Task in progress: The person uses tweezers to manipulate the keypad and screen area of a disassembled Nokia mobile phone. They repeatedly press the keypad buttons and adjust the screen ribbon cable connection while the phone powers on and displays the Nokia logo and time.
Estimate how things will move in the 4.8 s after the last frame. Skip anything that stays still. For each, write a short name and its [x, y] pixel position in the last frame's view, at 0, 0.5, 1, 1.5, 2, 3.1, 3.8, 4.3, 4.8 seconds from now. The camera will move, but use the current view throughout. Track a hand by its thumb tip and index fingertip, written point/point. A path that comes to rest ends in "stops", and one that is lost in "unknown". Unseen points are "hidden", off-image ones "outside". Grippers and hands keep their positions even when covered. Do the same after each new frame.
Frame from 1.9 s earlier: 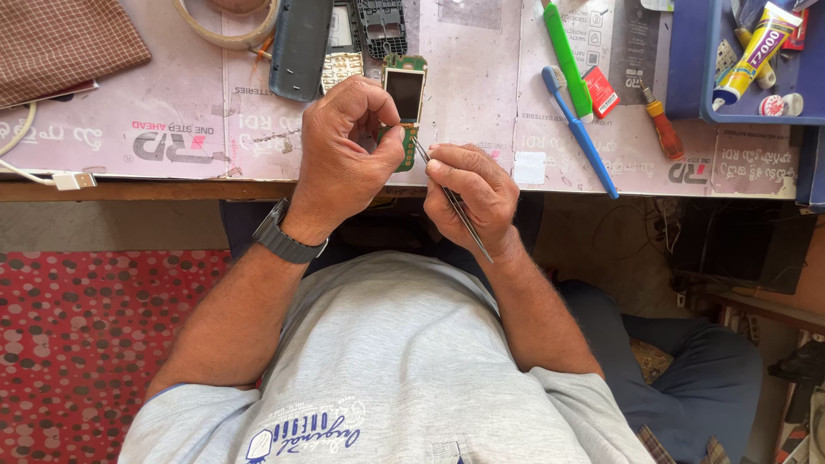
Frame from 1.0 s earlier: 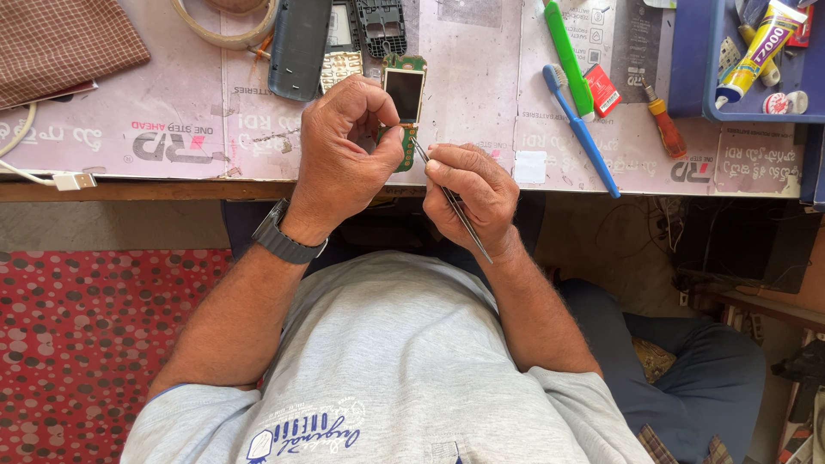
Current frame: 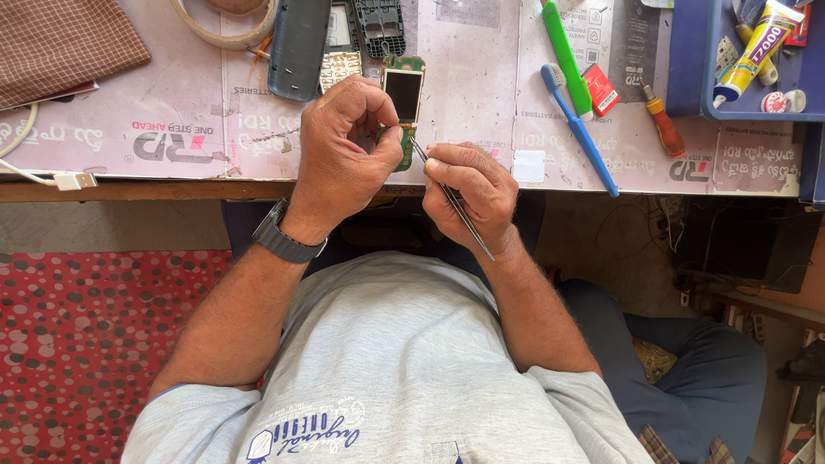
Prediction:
green Nokia phone circuit board with screen: [401, 113] [398, 112] [403, 112] [403, 108] [417, 103] [401, 95] [391, 118] [420, 164] [440, 131]
metal tweezers: [454, 201] [467, 205] [509, 151] [490, 114] [505, 105] [476, 188] [484, 113] [490, 62] [490, 62]
left hand: [399, 127]/[391, 127] [397, 127]/[387, 121] [400, 128]/[378, 126] [403, 126]/[378, 108] [387, 121]/[383, 80] [391, 121]/[365, 77] [376, 144]/[379, 104] [408, 189]/[411, 135] [445, 168]/[417, 109]
right hand: [427, 169]/[432, 165] [442, 169]/[448, 163] [488, 128]/[476, 108] [426, 114]/[454, 83] [433, 99]/[465, 70] [455, 163]/[459, 147] [448, 185]/[469, 51] [418, 221]/[464, 139] [444, 153]/[468, 138]

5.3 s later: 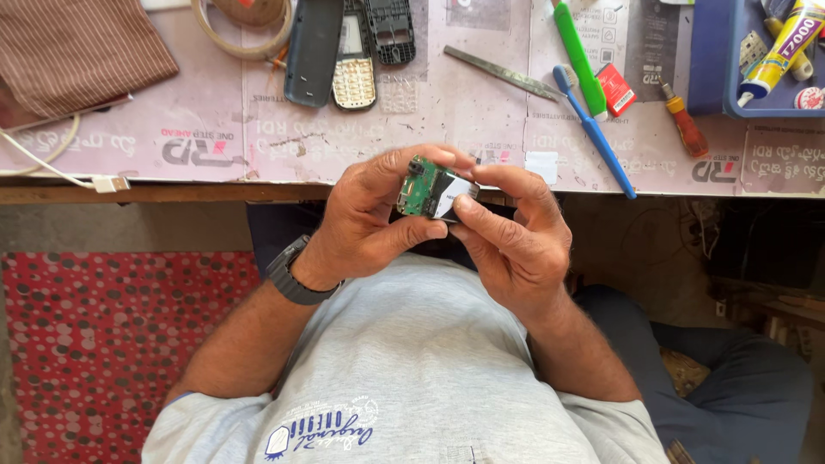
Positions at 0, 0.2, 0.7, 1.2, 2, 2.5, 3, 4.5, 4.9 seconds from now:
green Nokia phone circuit board with screen: [451, 197] [449, 196] [446, 196] [438, 213] [455, 211] [461, 193] [487, 181] [418, 104] [422, 104]
metal tweezers: [504, 75] [504, 75] [504, 75] [504, 75] [504, 75] [504, 75] [504, 75] [520, 167] [496, 179]
left hand: [442, 235]/[440, 161] [443, 233]/[445, 167] [441, 232]/[447, 173] [438, 233]/[455, 192] [443, 234]/[449, 198] [449, 199]/[447, 184] [458, 190]/[478, 171] [411, 125]/[417, 106] [415, 127]/[419, 108]
right hand: [443, 230]/[455, 200] [442, 232]/[458, 204] [445, 235]/[463, 201] [446, 260]/[452, 204] [462, 237]/[470, 195] [458, 222]/[483, 164] [477, 214]/[503, 151] [473, 158]/[488, 144] [463, 158]/[482, 156]

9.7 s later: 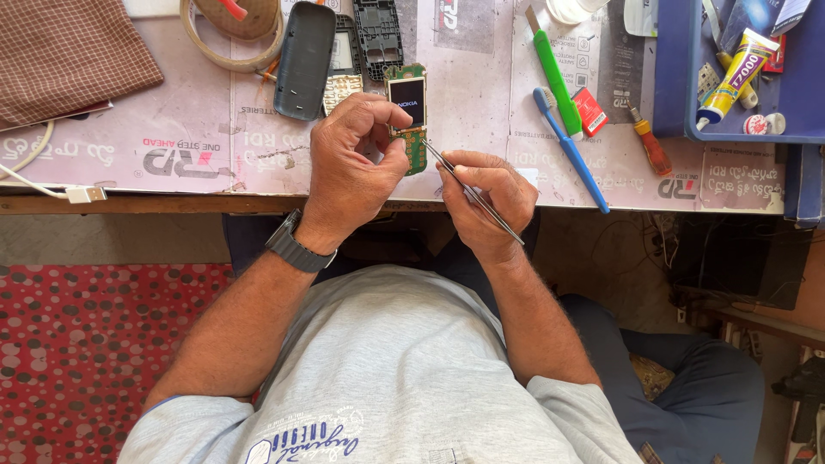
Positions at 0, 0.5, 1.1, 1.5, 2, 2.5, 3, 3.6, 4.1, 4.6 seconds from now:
metal tweezers: [473, 192] [507, 180] [498, 172] [498, 173] [500, 172] [499, 169] [497, 168] [499, 172] [508, 175] [506, 173]
right hand: [441, 168]/[459, 172] [474, 161]/[499, 156] [464, 160]/[485, 150] [462, 163]/[484, 151] [463, 162]/[484, 150] [462, 161]/[484, 148] [462, 160]/[483, 147] [467, 166]/[484, 153] stops

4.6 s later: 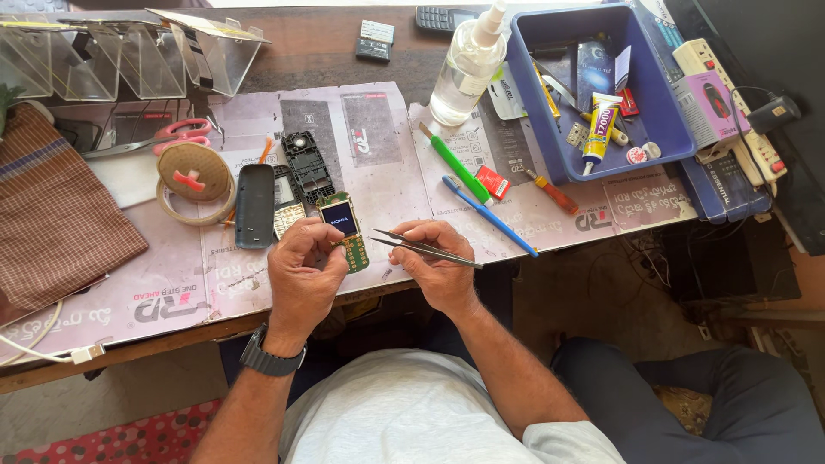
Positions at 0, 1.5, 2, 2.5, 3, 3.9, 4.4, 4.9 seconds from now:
left hand: [343, 248]/[340, 239] [336, 255]/[304, 232] stops

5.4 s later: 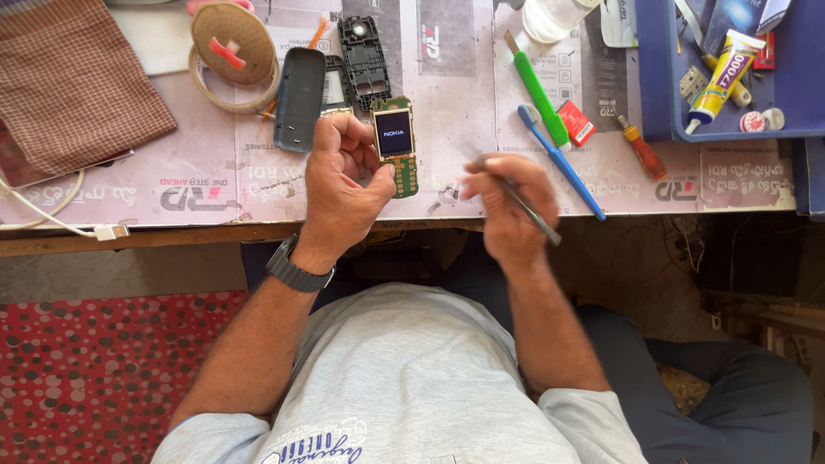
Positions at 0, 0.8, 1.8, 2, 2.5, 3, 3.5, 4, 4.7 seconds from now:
green Nokia phone circuit board with screen: [394, 147] [398, 145] [398, 146] [407, 147] [413, 148] [415, 148] [427, 141] [406, 146] [436, 147]
metal tweezers: [513, 197] [479, 152] stops
left hand: [392, 167]/[367, 134] [395, 162]/[372, 131] [394, 162]/[373, 133] [405, 163]/[384, 135] [407, 166]/[389, 133] [409, 166]/[391, 134] [418, 161]/[400, 127] [397, 163]/[382, 131] [430, 178]/[415, 145]
right hand: [479, 172]/[494, 163] [495, 143]/[480, 128] [454, 155]/[464, 152] [451, 157]/[462, 152] [449, 160]/[463, 154] [467, 176]/[496, 156] [578, 311]/[599, 305] [557, 348]/[571, 342] [547, 350]/[558, 343]

